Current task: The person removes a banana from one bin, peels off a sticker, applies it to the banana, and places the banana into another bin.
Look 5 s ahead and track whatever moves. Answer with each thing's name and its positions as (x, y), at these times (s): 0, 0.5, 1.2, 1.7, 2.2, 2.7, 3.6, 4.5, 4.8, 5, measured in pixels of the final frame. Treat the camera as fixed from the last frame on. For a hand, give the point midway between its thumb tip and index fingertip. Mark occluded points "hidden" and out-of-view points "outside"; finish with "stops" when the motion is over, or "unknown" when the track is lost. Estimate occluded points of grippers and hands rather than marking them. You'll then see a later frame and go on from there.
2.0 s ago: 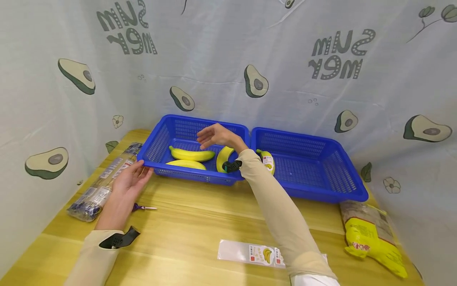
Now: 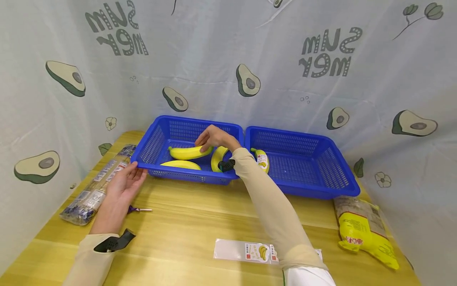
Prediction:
yellow banana: (190, 153) (194, 149) (205, 146) (218, 155) (228, 167) (235, 180) (240, 198) (240, 209) stops
left hand: (142, 161) (143, 161) (143, 162) (142, 162) (159, 170) (192, 178) (223, 193) (225, 204) (224, 206) (225, 208)
right hand: (205, 148) (212, 143) (226, 141) (241, 150) (252, 163) (260, 178) (266, 198) (262, 210) (260, 212) (260, 214)

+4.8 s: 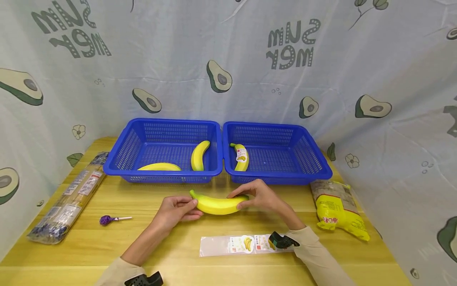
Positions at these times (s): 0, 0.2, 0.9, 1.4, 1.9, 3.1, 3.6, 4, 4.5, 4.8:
white sticker backing strip: (253, 244) (253, 244) (253, 244) (253, 244) (253, 244) (253, 246) (253, 246) (252, 241) (252, 235) (252, 232)
banana label sticker: (241, 244) (241, 244) (241, 244) (241, 244) (241, 244) (241, 244) (242, 246) (242, 239) (242, 232) (242, 231)
left hand: (205, 204) (205, 205) (205, 208) (205, 211) (213, 227) (228, 250) (228, 250) (228, 243) (229, 230) (231, 228)
right hand: (240, 205) (240, 206) (240, 209) (239, 209) (239, 210) (239, 207) (240, 204) (241, 209) (239, 224) (240, 224)

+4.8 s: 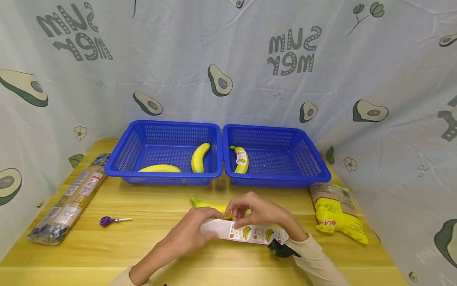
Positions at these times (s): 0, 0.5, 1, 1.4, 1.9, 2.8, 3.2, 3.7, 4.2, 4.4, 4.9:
white sticker backing strip: (251, 234) (248, 228) (247, 223) (244, 219) (242, 216) (243, 216) (244, 216) (249, 219) (251, 221) (249, 221) (245, 239)
banana label sticker: (241, 232) (239, 227) (236, 220) (235, 216) (235, 213) (237, 213) (239, 212) (243, 210) stops
left hand: (230, 230) (235, 219) (236, 212) (237, 210) (240, 207) (238, 206) (237, 207) (238, 211) (240, 217) (241, 221) (237, 233)
right hand: (239, 225) (238, 217) (238, 213) (239, 210) (242, 208) (243, 207) (246, 207) (249, 201) (251, 200) (251, 200) (247, 204)

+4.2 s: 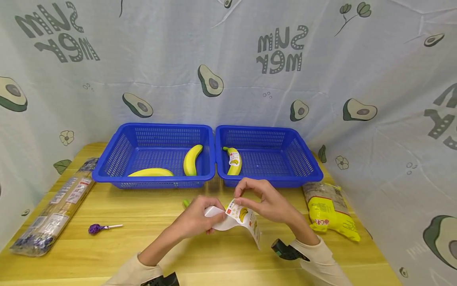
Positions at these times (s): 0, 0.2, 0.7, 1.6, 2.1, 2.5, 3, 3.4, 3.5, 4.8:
white sticker backing strip: (245, 223) (244, 223) (240, 242) (233, 250) stops
banana label sticker: (238, 211) (238, 211) (239, 215) (240, 216) (237, 216) (232, 217) (226, 215) (223, 209) (222, 209) (215, 212)
left hand: (234, 220) (235, 224) (232, 235) (210, 244) (218, 232) (228, 217) (224, 214) (218, 209) (218, 208) (210, 212)
right hand: (245, 203) (244, 203) (240, 206) (239, 209) (236, 209) (231, 210) (231, 209) (238, 203) (237, 203) (229, 207)

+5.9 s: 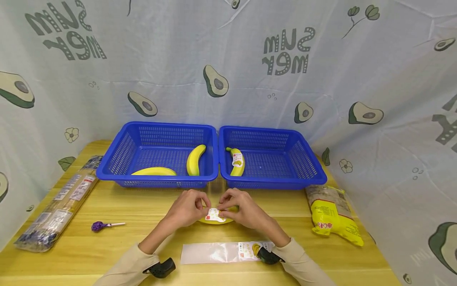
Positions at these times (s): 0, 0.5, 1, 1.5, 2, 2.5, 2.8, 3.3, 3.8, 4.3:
yellow banana: (216, 216) (217, 216) (216, 216) (216, 217) (222, 218) (231, 206) (233, 185) (234, 183) (238, 184) (246, 175)
banana label sticker: (216, 214) (215, 214) (217, 215) (218, 217) (223, 216) (232, 204) (232, 186) (235, 183) (240, 180) (249, 170)
left hand: (216, 212) (219, 217) (218, 217) (217, 221) (222, 224) (232, 216) (235, 200) (242, 202) (246, 200) (235, 190)
right hand: (226, 215) (226, 217) (227, 217) (230, 217) (244, 202) (262, 182) (260, 179) (249, 182) (254, 179) (262, 167)

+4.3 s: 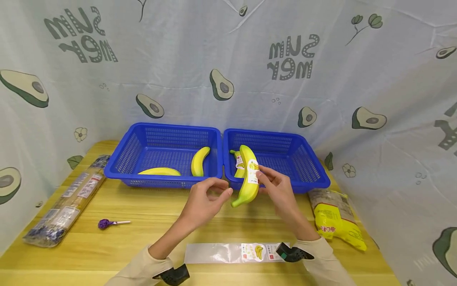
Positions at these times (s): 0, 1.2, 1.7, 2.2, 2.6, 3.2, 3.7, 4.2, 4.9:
yellow banana: (250, 176) (253, 150) (251, 148) (255, 152) (255, 157) (253, 163) stops
banana label sticker: (253, 172) (256, 144) (253, 143) (257, 147) (255, 153) (254, 161) stops
left hand: (239, 190) (237, 180) (237, 180) (237, 179) (237, 179) (237, 180) (237, 180) (237, 179) (232, 184)
right hand: (265, 169) (268, 142) (264, 141) (266, 144) (265, 150) (265, 158) (264, 160) (263, 159) (265, 151)

